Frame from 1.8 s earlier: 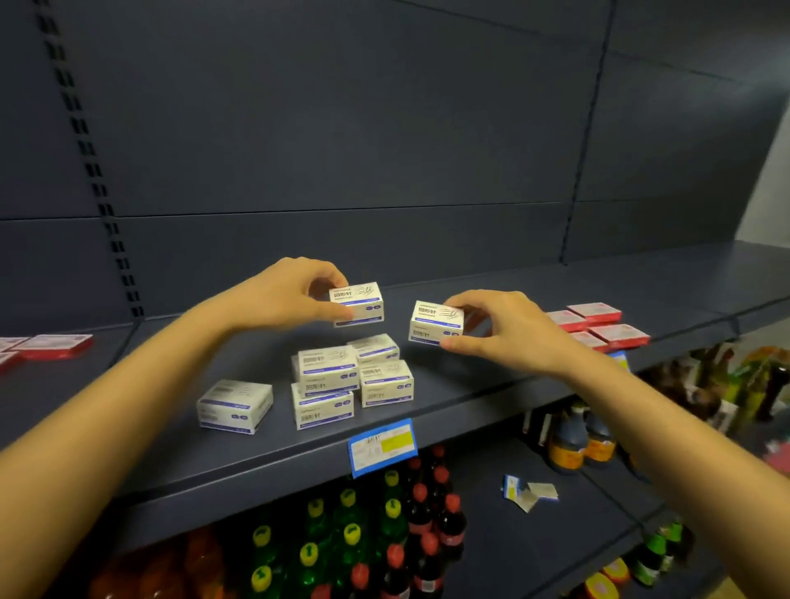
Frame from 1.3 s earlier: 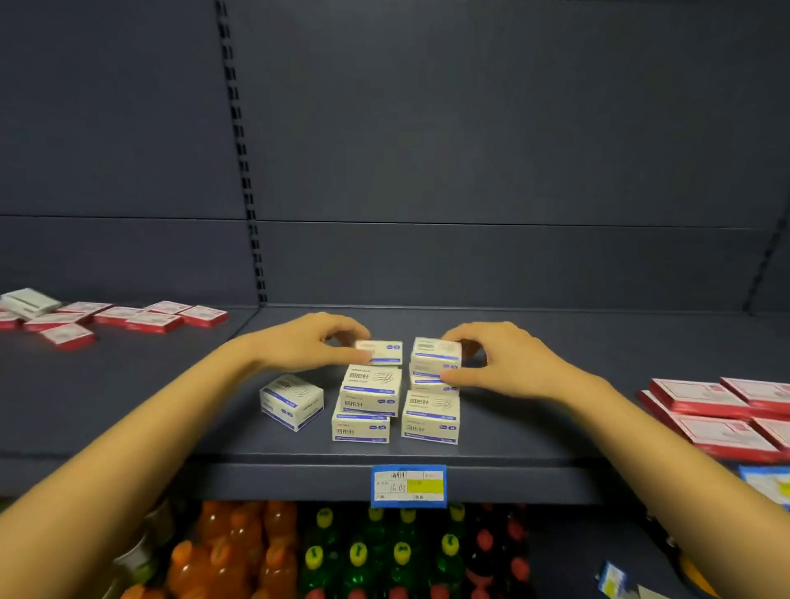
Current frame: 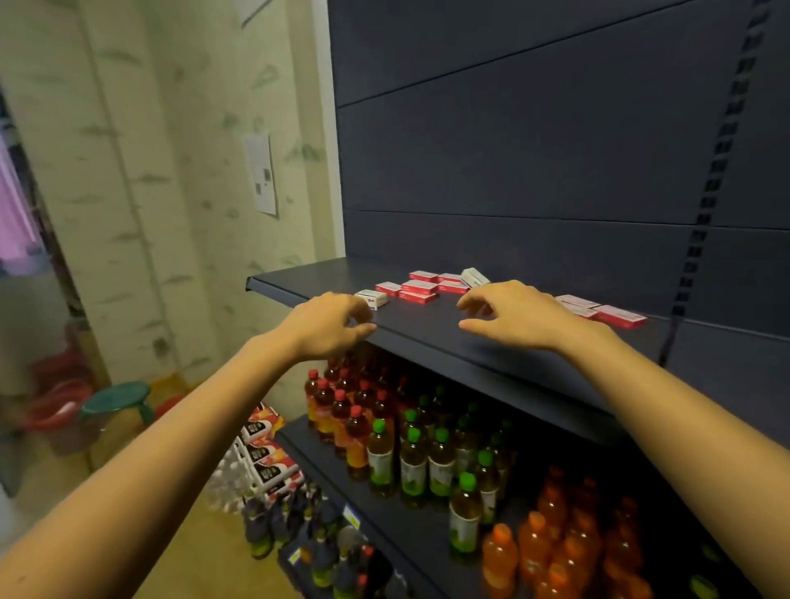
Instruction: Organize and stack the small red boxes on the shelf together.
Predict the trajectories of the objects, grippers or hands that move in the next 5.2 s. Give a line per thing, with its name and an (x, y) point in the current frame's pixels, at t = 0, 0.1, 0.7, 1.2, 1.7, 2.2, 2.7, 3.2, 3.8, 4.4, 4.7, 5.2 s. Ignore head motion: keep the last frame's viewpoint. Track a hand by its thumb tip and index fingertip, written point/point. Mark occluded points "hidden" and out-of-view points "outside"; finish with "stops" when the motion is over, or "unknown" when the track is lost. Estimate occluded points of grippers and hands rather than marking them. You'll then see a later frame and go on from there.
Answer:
white box with blue stripe: (372, 299) (372, 299) (372, 299) (367, 286) (402, 274) (518, 313) outside outside stops
small red and white box: (420, 287) (420, 287) (420, 287) (417, 288) (445, 287) (584, 354) outside outside hidden hidden hidden hidden
left hand: (377, 320)/(372, 314) (355, 316)/(353, 311) (355, 302)/(358, 280) (365, 291)/(371, 280) (397, 283)/(404, 269) (504, 326)/(520, 307) outside outside outside unknown
right hand: (456, 319)/(453, 302) (429, 317)/(429, 301) (409, 283)/(416, 270) (414, 288)/(426, 281) (438, 290)/(457, 281) (570, 360)/(610, 347) outside outside unknown

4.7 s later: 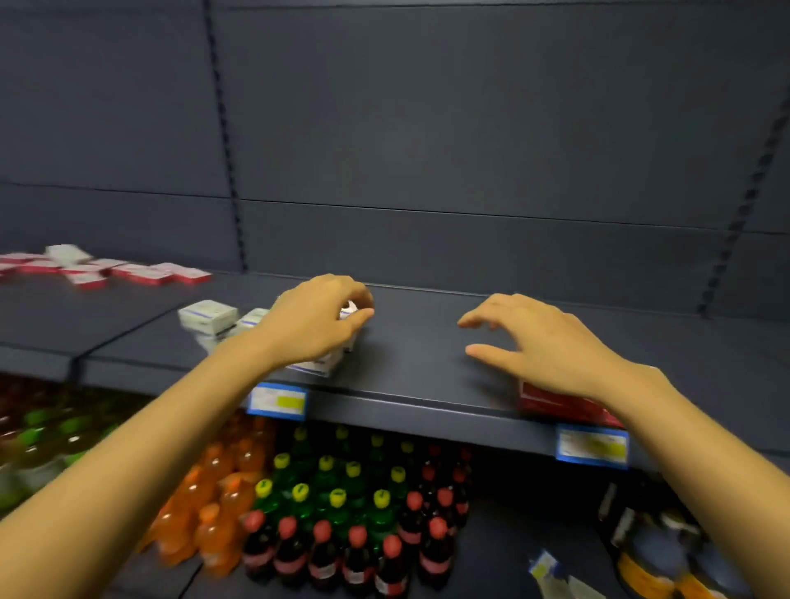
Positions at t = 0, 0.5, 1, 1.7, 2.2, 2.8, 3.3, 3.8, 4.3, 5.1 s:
white box with blue stripe: (68, 254) (68, 254) (68, 254) (68, 254) (68, 254) (66, 258) (86, 238) (167, 310) (173, 325) (173, 325)
small red and white box: (88, 280) (88, 280) (88, 280) (88, 280) (94, 273) (87, 272) (97, 270) (166, 297) (282, 358) (604, 359)
left hand: (373, 305)/(373, 303) (46, 355)/(54, 347) outside outside outside (47, 264)/(60, 252) (62, 246)/(81, 231) (144, 321)/(165, 303) (183, 276)/(203, 266) (453, 290)/(454, 276)
right hand: (462, 341)/(450, 318) (166, 331)/(153, 311) outside (26, 277)/(73, 265) (66, 273)/(100, 268) (57, 269)/(92, 265) (66, 271)/(103, 263) (133, 303)/(185, 289) (250, 368)/(298, 340) (597, 369)/(608, 342)

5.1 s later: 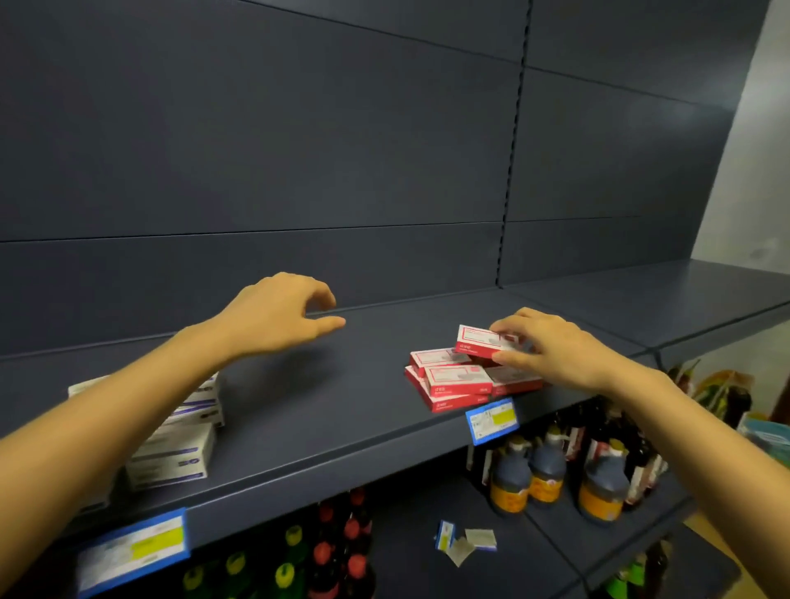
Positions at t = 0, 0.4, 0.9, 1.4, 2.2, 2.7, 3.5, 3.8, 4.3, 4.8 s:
left hand: (345, 314)/(336, 299) (372, 313)/(352, 300) (279, 355)/(247, 341) outside unknown
right hand: (488, 353)/(483, 327) (502, 347)/(483, 327) (380, 328)/(348, 307) outside unknown

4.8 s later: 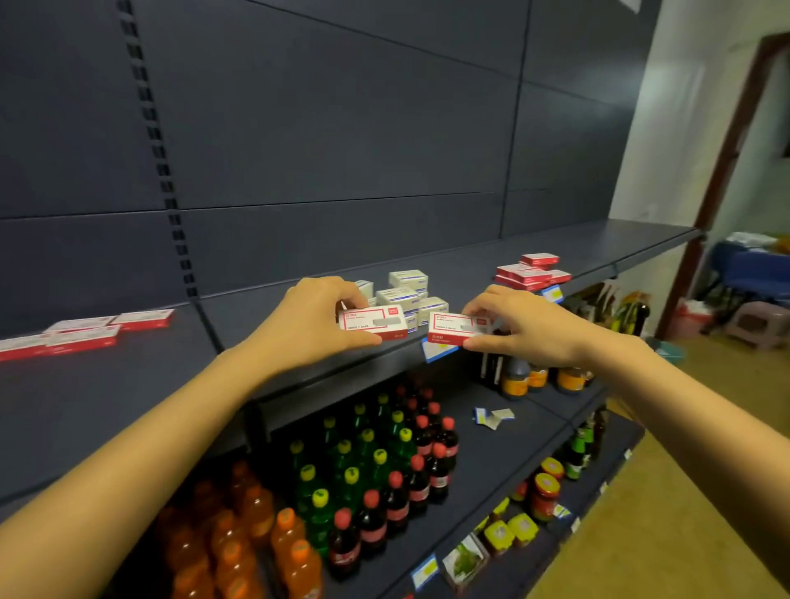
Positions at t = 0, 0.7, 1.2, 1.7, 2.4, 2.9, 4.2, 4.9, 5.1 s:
small red and white box: (374, 322) (491, 257) (513, 251) (518, 263) hidden hidden hidden hidden hidden
small red and white box: (458, 329) (544, 283) (552, 253) (540, 246) hidden hidden hidden hidden hidden
small red and white box: (81, 340) (81, 340) (81, 340) (81, 340) (81, 340) (81, 340) (83, 339) (130, 320) (140, 324)
left hand: (382, 337)/(371, 310) (499, 266)/(485, 247) (524, 256)/(506, 243) (528, 263)/(510, 259) (455, 256)/(432, 259) (313, 376)/(267, 378) outside (8, 359)/(25, 334) (4, 354)/(20, 330)
right hand: (459, 339)/(456, 312) (547, 285)/(541, 268) (558, 257)/(549, 247) (554, 248)/(541, 239) (491, 254)/(465, 241) (373, 320)/(333, 307) (95, 352)/(110, 332) (125, 326)/(143, 302) (131, 334)/(149, 306)

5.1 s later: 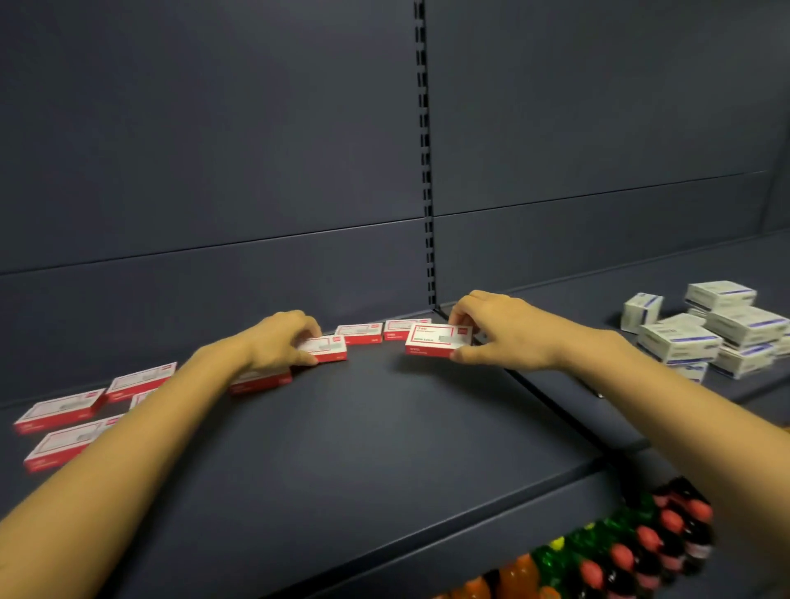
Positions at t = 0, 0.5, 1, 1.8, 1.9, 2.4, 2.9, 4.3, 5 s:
small red and white box: (322, 350) (473, 297) outside outside outside outside stops
small red and white box: (438, 340) (599, 317) outside outside outside outside hidden hidden hidden
left hand: (316, 357)/(320, 335) (476, 315)/(475, 281) outside outside outside outside outside (590, 481)/(516, 463) (366, 360)/(341, 349)
right hand: (445, 352)/(447, 321) (616, 333)/(602, 300) outside outside outside outside outside (592, 378)/(545, 350) (421, 335)/(426, 320)

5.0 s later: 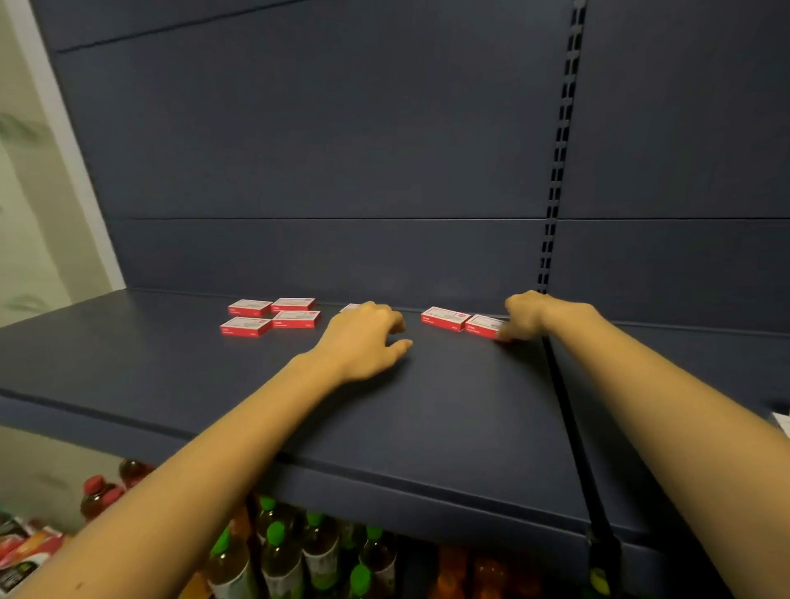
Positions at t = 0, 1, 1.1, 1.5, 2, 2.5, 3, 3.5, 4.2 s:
small red and white box: (446, 319) (447, 319) (448, 314) (539, 317) outside outside outside outside hidden
small red and white box: (485, 326) (533, 339) (540, 343) (669, 372) outside hidden hidden outside hidden
left hand: (412, 334)/(402, 320) (436, 325)/(440, 312) (437, 319)/(444, 303) (525, 332)/(545, 303) outside unknown
right hand: (494, 335)/(511, 324) (519, 339)/(549, 322) (525, 344)/(557, 326) (661, 381)/(698, 353) unknown

